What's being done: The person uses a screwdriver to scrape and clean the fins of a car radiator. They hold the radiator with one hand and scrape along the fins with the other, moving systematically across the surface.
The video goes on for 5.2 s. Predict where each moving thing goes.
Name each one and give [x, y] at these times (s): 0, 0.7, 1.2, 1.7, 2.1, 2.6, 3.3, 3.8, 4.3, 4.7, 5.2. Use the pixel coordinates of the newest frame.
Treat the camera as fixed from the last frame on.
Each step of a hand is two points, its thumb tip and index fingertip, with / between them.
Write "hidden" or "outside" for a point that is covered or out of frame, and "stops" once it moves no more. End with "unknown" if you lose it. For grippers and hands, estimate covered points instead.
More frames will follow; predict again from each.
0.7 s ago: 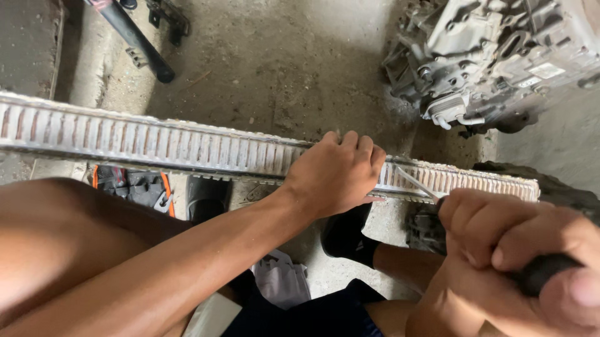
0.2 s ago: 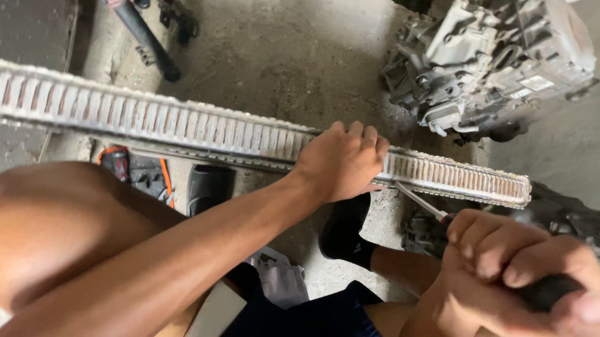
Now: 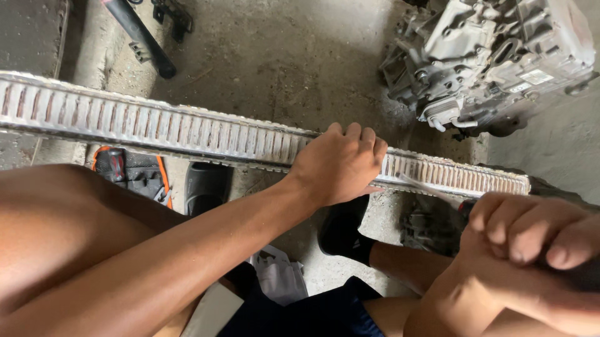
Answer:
long metal radiator core: [267, 145] [269, 157] [265, 148] [269, 151] [272, 148] [270, 148] [268, 149] [271, 144] [271, 147] [270, 149] [250, 167]
screwdriver with black and red handle: [467, 208] [450, 191] [455, 186] [447, 166] [470, 174] [485, 166] [458, 183] [455, 194] [451, 185] [454, 191] [490, 220]
left hand: [375, 191]/[363, 147] [373, 187]/[365, 153] [369, 190]/[360, 145] [371, 194]/[362, 151] [374, 174]/[365, 147] [373, 186]/[363, 148] [370, 186]/[358, 147] [375, 178]/[364, 141] [375, 186]/[365, 145] [372, 190]/[364, 146] [352, 209]/[333, 159]
right hand: [592, 281]/[552, 250] [585, 216]/[523, 221] [598, 204]/[531, 203] [589, 156]/[517, 178] outside/[547, 189] outside/[550, 167] outside/[545, 201] [595, 214]/[534, 209] [588, 203]/[524, 197] [597, 251]/[530, 213] outside/[563, 256]

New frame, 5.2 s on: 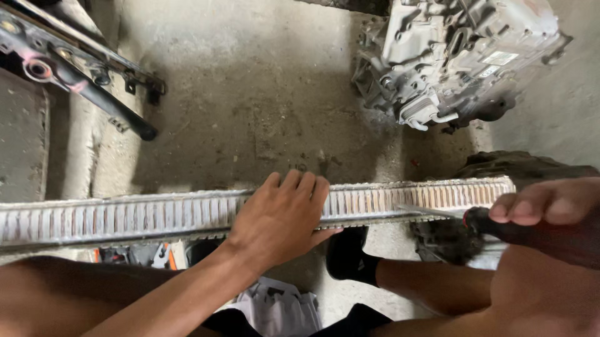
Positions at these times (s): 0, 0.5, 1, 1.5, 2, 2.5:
long metal radiator core: [230, 213] [224, 215] [222, 217] [228, 211] [243, 217] [240, 207]
screwdriver with black and red handle: [473, 219] [439, 248] [415, 221] [409, 204] [416, 224] [423, 224]
left hand: [338, 233]/[311, 186] [329, 237]/[309, 180] [338, 236]/[319, 181] [347, 232]/[323, 180] [348, 236]/[328, 185] [348, 223]/[327, 175]
right hand: outside/[557, 246] [552, 262]/[532, 265] [541, 259]/[506, 244] [550, 244]/[485, 222] [515, 264]/[502, 265] [539, 243]/[512, 239]

